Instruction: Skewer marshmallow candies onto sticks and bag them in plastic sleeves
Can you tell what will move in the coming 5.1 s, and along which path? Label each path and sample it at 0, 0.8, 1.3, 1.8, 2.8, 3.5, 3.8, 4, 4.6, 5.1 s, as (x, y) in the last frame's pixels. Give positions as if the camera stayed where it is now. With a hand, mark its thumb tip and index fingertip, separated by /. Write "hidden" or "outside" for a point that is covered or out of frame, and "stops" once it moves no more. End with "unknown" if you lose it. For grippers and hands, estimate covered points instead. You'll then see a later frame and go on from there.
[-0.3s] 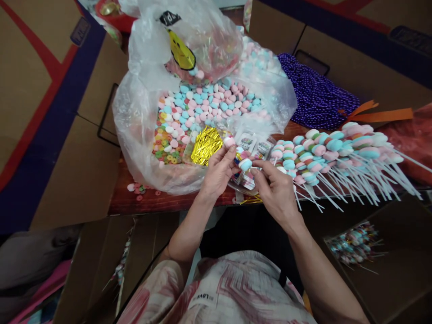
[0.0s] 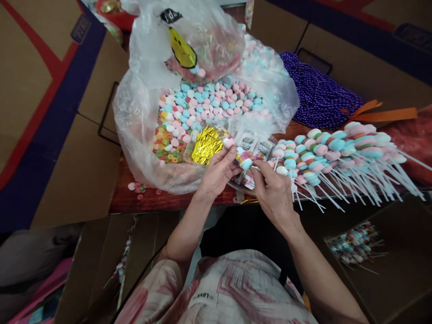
marshmallow skewer in clear sleeve: (240, 157) (235, 148) (230, 149) (238, 145) (243, 151) (227, 151) (210, 158) (192, 164) (174, 147) (211, 146)
left hand: (240, 148)/(242, 150) (252, 159)/(250, 160) (245, 157)/(250, 161) (248, 169)/(244, 170) (249, 179)/(245, 184) (241, 165)/(241, 171) (221, 173)/(226, 175) (204, 179)/(214, 173) (182, 164)/(183, 169) (206, 162)/(200, 163)
right hand: (254, 169)/(248, 163) (247, 172)/(238, 179) (248, 186)/(242, 194) (250, 182)/(245, 192) (249, 180)/(248, 193) (238, 185)/(241, 200) (223, 181)/(225, 191) (208, 183)/(211, 200) (213, 153)/(211, 156) (211, 168)/(216, 171)

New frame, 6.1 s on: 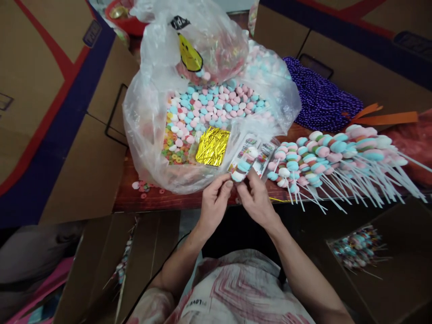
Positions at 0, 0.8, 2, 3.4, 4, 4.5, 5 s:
marshmallow skewer in clear sleeve: (244, 165) (235, 170) (372, 241) hidden hidden hidden hidden
clear printed plastic sleeve: hidden hidden (253, 159) (246, 204) (238, 186) (239, 179) (241, 176)
pastel marshmallow skewer: hidden hidden hidden hidden hidden (277, 155) (269, 186)
left hand: (235, 181)/(234, 179) (224, 184)/(234, 187) (264, 183)/(266, 180) (249, 195)/(244, 199) (224, 178)/(218, 181) (217, 166)/(214, 170) (225, 158)/(223, 165)
right hand: (238, 179)/(235, 180) (240, 191)/(235, 198) (341, 253)/(335, 254) (262, 201)/(254, 213) (279, 178)/(270, 183) (266, 189)/(264, 187) (285, 225)/(278, 222)

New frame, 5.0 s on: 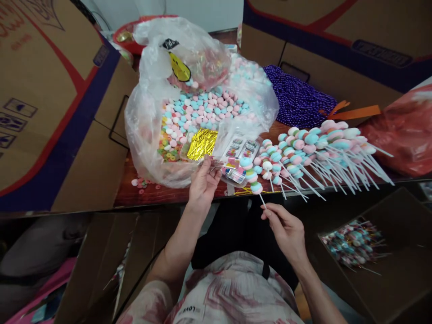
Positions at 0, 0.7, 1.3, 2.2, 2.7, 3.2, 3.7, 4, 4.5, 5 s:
clear printed plastic sleeve: (225, 168) (225, 169) (227, 168) (227, 169) (240, 175) (244, 181) (230, 164) (231, 164) stops
pastel marshmallow skewer: (252, 176) (251, 185) (253, 184) (257, 184) (262, 156) (277, 151) (255, 177) (257, 180) (252, 183) (241, 181)
left hand: (211, 152)/(209, 159) (223, 154)/(216, 158) (221, 151)/(214, 157) (223, 151)/(216, 159) (239, 164)/(234, 167) (243, 168)/(237, 169) (219, 151)/(218, 156) (221, 151)/(218, 157) (231, 156)/(226, 160) (233, 162)/(229, 163)
right hand: (266, 211)/(261, 209) (280, 216)/(272, 213) (280, 214)/(276, 212) (284, 213)/(281, 212) (266, 193)/(264, 194) (266, 186)/(264, 190) (276, 209)/(270, 209) (279, 211)/(273, 209) (280, 211)/(275, 208) (263, 211)/(260, 218)

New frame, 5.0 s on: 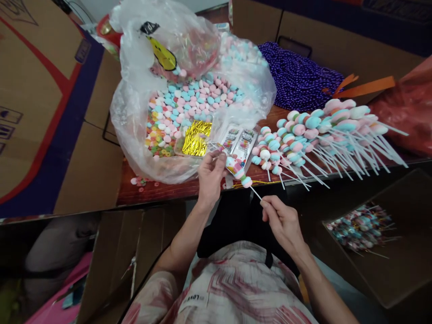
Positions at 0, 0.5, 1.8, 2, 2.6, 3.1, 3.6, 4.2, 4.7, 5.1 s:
clear printed plastic sleeve: (226, 159) (228, 159) (213, 163) (215, 162) (194, 161) (152, 155) (162, 147) (204, 145) (218, 156) (225, 159)
pastel marshmallow skewer: (239, 173) (234, 168) (216, 166) (219, 166) (194, 161) (154, 158) (163, 150) (204, 148) (217, 160) (224, 161)
gold twist tie: hidden hidden hidden hidden hidden hidden (184, 128) (193, 167) hidden hidden
left hand: (226, 154)/(224, 155) (232, 160)/(235, 160) (207, 152)/(214, 157) (216, 159)/(220, 161) (209, 175)/(213, 171) (166, 170)/(172, 174) (167, 163)/(172, 169) (199, 170)/(199, 170) (213, 176)/(214, 181) (217, 177)/(219, 177)
right hand: (262, 203)/(260, 209) (251, 198)/(249, 206) (236, 189)/(237, 198) (234, 186)/(234, 194) (210, 182)/(212, 182) (194, 147)/(194, 152) (187, 132)/(187, 136) (197, 169)/(207, 174) (214, 177)/(219, 182) (221, 177)/(222, 182)

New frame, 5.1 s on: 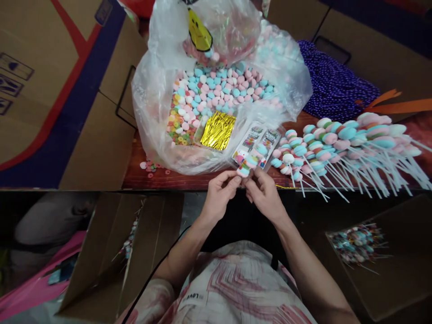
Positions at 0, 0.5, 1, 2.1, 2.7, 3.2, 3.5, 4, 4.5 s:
clear printed plastic sleeve: (252, 158) (250, 158) (251, 182) hidden hidden hidden hidden hidden hidden
pastel marshmallow skewer: (250, 161) (249, 161) (252, 185) hidden hidden hidden hidden hidden hidden
clear printed plastic sleeve: hidden hidden hidden (258, 152) (271, 160) (257, 178) (252, 173) (247, 162) (248, 157)
left hand: (244, 176)/(242, 177) (249, 181)/(242, 183) (238, 182)/(248, 204) (258, 148)/(257, 152) (268, 173)/(263, 167) (251, 165)/(246, 170) (240, 158)/(234, 163) (231, 149)/(232, 155) (230, 147)/(232, 152)
right hand: (244, 177)/(244, 182) (249, 186)/(238, 185) (261, 194)/(253, 197) (385, 237)/(375, 233) (266, 175)/(263, 178) (267, 174)/(263, 191) (273, 173)/(263, 190) (307, 165)/(304, 166) (310, 198)/(302, 195)

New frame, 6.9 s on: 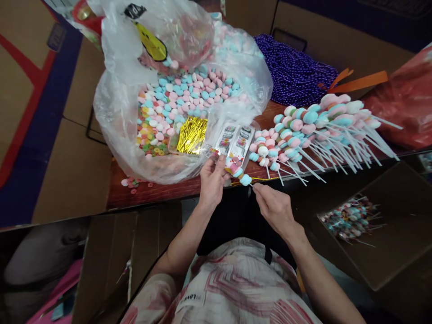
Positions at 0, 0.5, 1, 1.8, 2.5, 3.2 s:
pastel marshmallow skewer: (237, 171) (236, 169) (234, 168) stops
left hand: (227, 154)/(225, 158) (225, 153)/(226, 157) (227, 152)/(227, 157) (232, 154)/(231, 159) (232, 158)/(233, 159) (225, 153)/(231, 162)
right hand: (256, 190)/(249, 192) (253, 189)/(248, 190) (250, 185)/(246, 192) (248, 187)/(241, 186) (246, 187)/(238, 184) (250, 184)/(242, 181)

